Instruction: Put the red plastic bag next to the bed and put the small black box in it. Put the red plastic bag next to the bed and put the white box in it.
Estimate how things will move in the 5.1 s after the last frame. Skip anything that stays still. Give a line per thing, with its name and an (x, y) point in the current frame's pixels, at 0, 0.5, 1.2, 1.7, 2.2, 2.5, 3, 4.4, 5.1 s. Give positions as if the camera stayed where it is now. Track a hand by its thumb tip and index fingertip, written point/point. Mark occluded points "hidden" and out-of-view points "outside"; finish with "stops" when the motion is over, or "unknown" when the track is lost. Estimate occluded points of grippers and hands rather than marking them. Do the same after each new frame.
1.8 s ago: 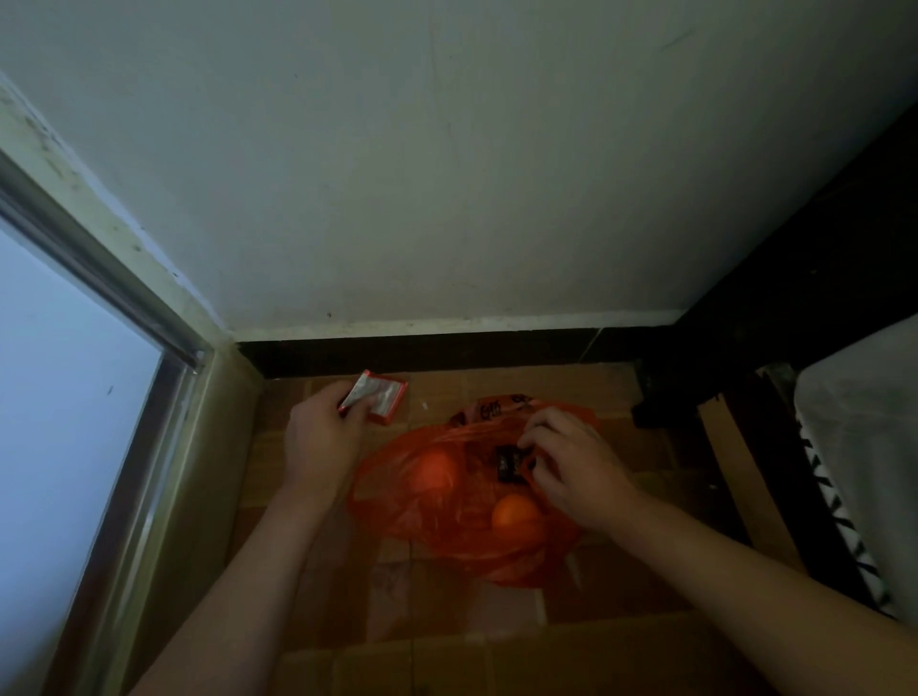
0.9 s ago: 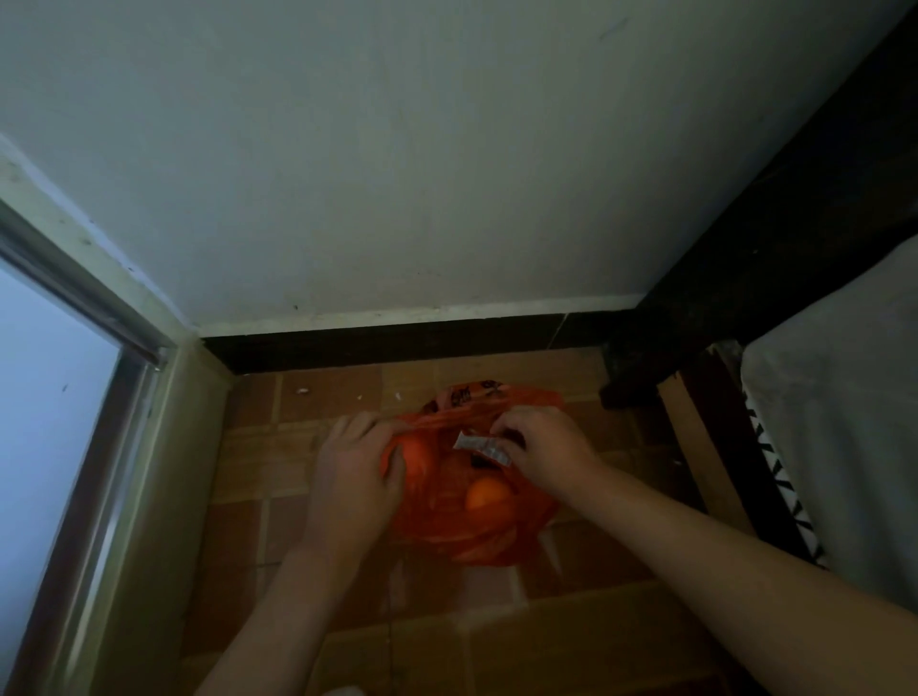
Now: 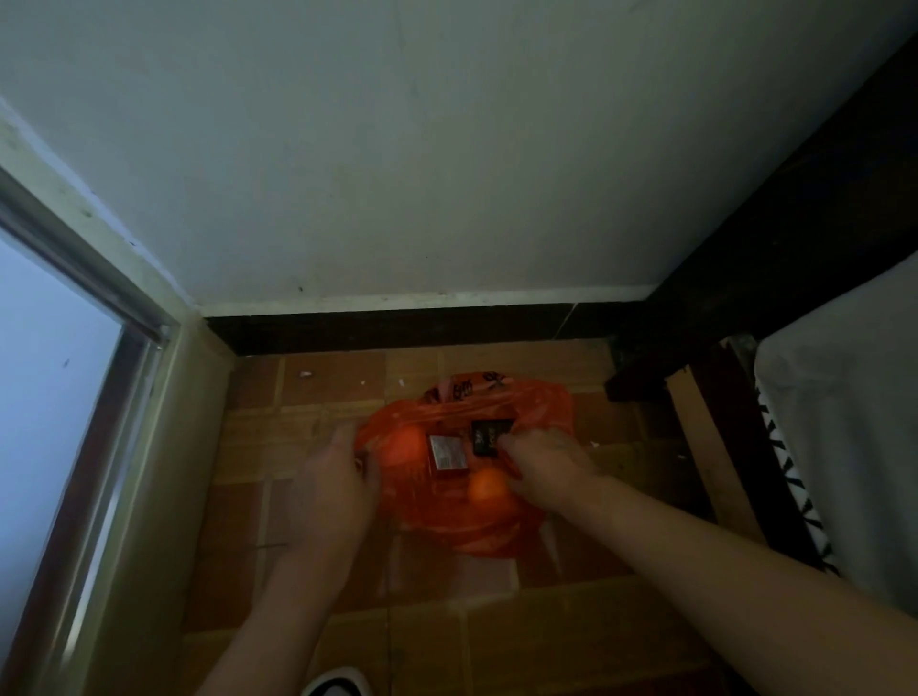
red plastic bag: (466, 466) (483, 461) outside hidden hidden hidden hidden hidden hidden
left hand: (371, 442)/(365, 417) (395, 433)/(395, 423) (329, 398)/(345, 324) unknown
right hand: (512, 472)/(505, 451) (547, 434)/(560, 439) outside unknown

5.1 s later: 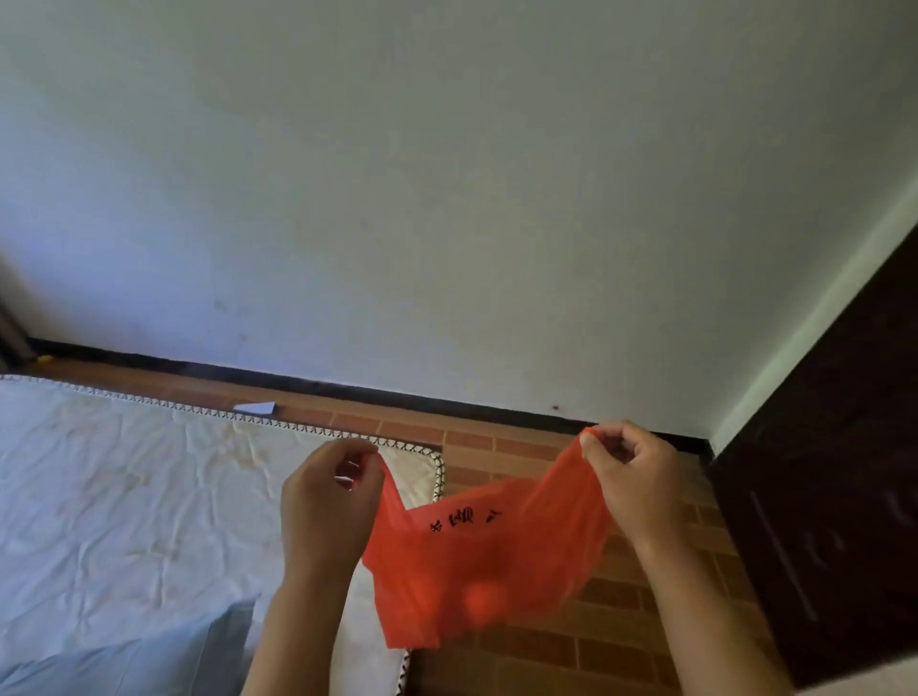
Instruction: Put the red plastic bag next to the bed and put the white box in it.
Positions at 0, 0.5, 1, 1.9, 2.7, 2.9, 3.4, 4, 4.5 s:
red plastic bag: (480, 563) (566, 428) (594, 338) (513, 239) (429, 212) (415, 215) (394, 227) (294, 215) (242, 232)
left hand: (372, 463)/(381, 454) (489, 375)/(500, 362) (532, 290)/(543, 281) (475, 215)/(480, 207) (387, 206)/(390, 193) (379, 215)/(380, 205) (343, 220)/(344, 212) (252, 222)/(253, 214) (202, 246)/(201, 232)
right hand: (586, 433)/(584, 438) (655, 370)/(653, 374) (650, 290)/(649, 290) (551, 211)/(549, 209) (435, 193)/(435, 190) (417, 195)/(417, 193) (379, 200)/(378, 197) (304, 194)/(303, 193) (239, 213)/(238, 211)

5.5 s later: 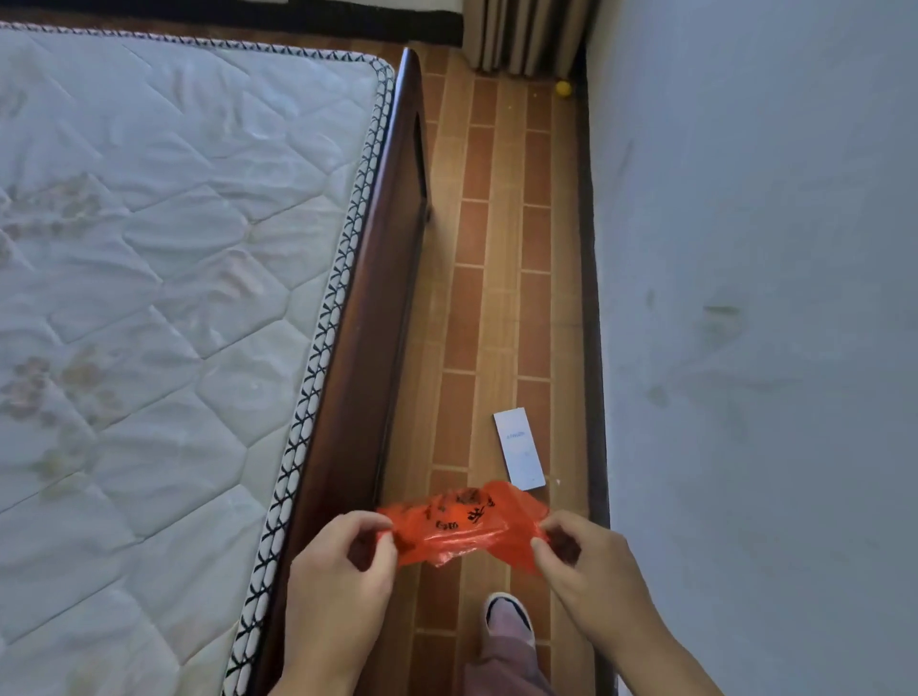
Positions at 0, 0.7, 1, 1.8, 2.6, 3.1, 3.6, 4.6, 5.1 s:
red plastic bag: (465, 525) (464, 555) (444, 566) (463, 557) (457, 552) (450, 554) (452, 546) (450, 536) (460, 541)
left hand: (391, 543)/(400, 536) (437, 506)/(432, 512) (414, 505)/(415, 514) (464, 565)/(472, 524) (447, 553)/(453, 553) (440, 566)/(447, 563) (446, 545)/(435, 542) (445, 543)/(447, 492) (442, 554)/(439, 495)
right hand: (525, 544)/(526, 548) (488, 518)/(486, 490) (463, 561)/(456, 541) (500, 520)/(492, 508) (486, 528)/(483, 526) (468, 533)/(463, 526) (465, 522)/(463, 500) (458, 548)/(458, 505) (473, 559)/(480, 496)

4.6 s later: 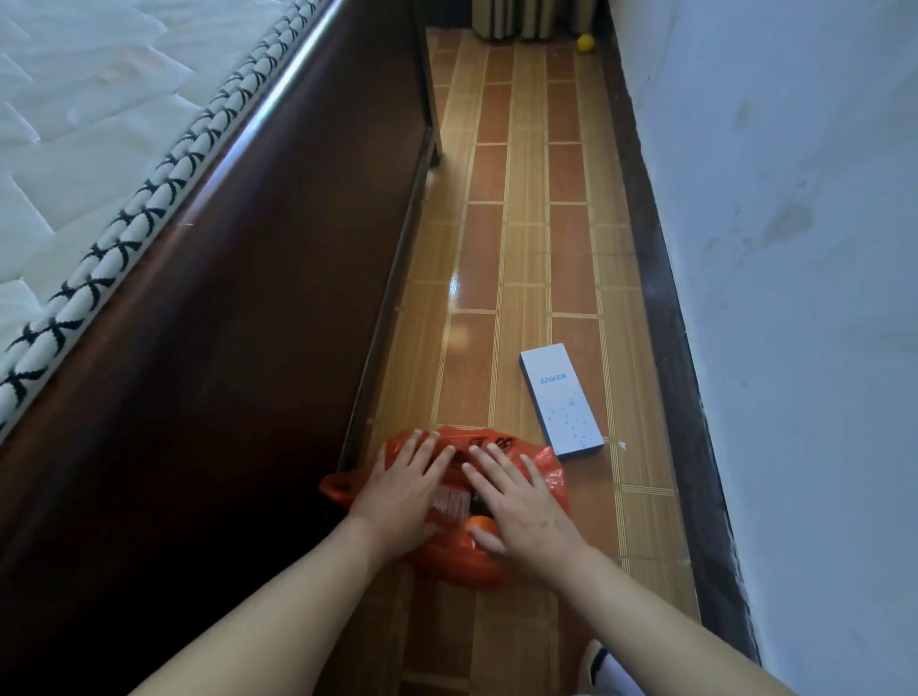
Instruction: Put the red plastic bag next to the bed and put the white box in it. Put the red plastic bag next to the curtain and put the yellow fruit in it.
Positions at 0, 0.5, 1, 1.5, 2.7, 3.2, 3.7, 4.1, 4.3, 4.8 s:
red plastic bag: (455, 505) (473, 516) (483, 518) (474, 520) (446, 506) (461, 502) (454, 503) (465, 476) (466, 444) (424, 370)
white Anker box: (561, 400) (561, 400) (557, 395) (575, 389) (452, 488) (452, 488) (452, 488) (441, 474) (438, 453) (392, 362)
left hand: (448, 518)/(451, 439) (444, 535)/(440, 447) (440, 498)/(437, 431) (384, 509)/(391, 452) (410, 454)/(411, 436) (415, 477)/(430, 446) (411, 454)/(407, 448) (428, 393)/(425, 386) (426, 381)/(420, 382) (263, 330)/(251, 359)
right hand: (467, 522)/(467, 456) (493, 544)/(502, 446) (547, 442)/(576, 393) (582, 439)/(614, 402) (506, 510)/(501, 458) (535, 534)/(539, 520) (513, 460)/(521, 459) (527, 402)/(529, 408) (537, 371)/(538, 374) (651, 269)/(662, 278)

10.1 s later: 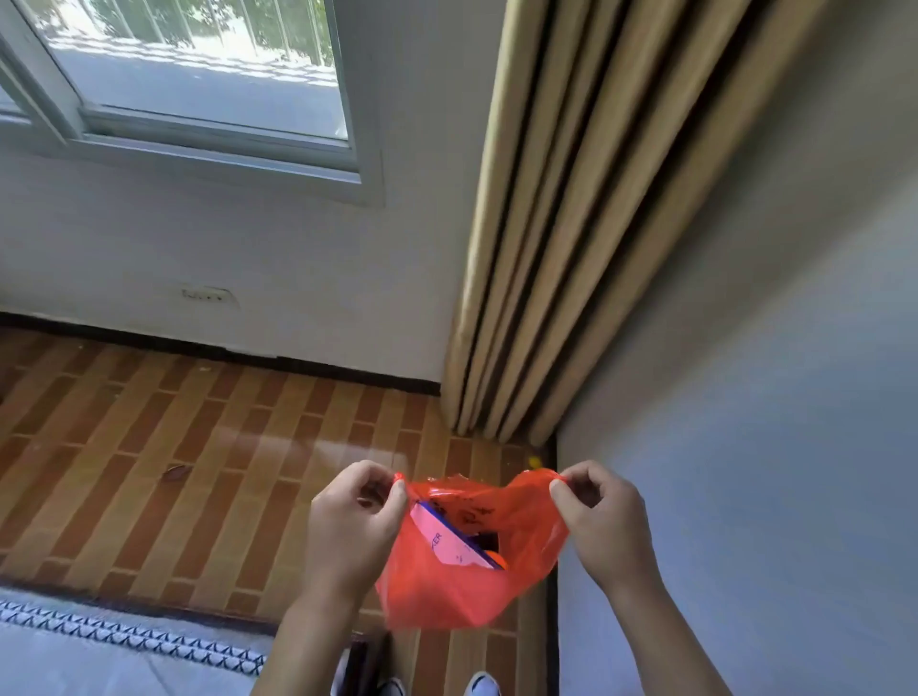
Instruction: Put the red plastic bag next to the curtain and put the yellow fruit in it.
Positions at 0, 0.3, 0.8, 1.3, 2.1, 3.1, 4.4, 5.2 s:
red plastic bag: (466, 545) (476, 501) (454, 475) (458, 481) (455, 494) (456, 503) stops
white Anker box: (450, 538) (464, 498) (450, 475) (453, 481) (452, 493) stops
yellow lemon: (535, 462) (535, 462) (535, 462) (535, 462) (535, 462) (535, 462) (530, 463) (520, 478)
left hand: (397, 486)/(397, 496) (422, 497)/(420, 504) (422, 474)/(418, 474) (435, 473)/(428, 477) (441, 497)/(451, 490) (446, 503)/(439, 506) (462, 494)/(459, 476) (445, 495)/(441, 472)
right hand: (555, 482)/(554, 493) (541, 498)/(541, 507) (490, 478)/(490, 482) (487, 475)/(489, 485) (464, 491)/(467, 488) (479, 481)/(476, 471) (511, 473)/(520, 460) (512, 481)/(511, 471)

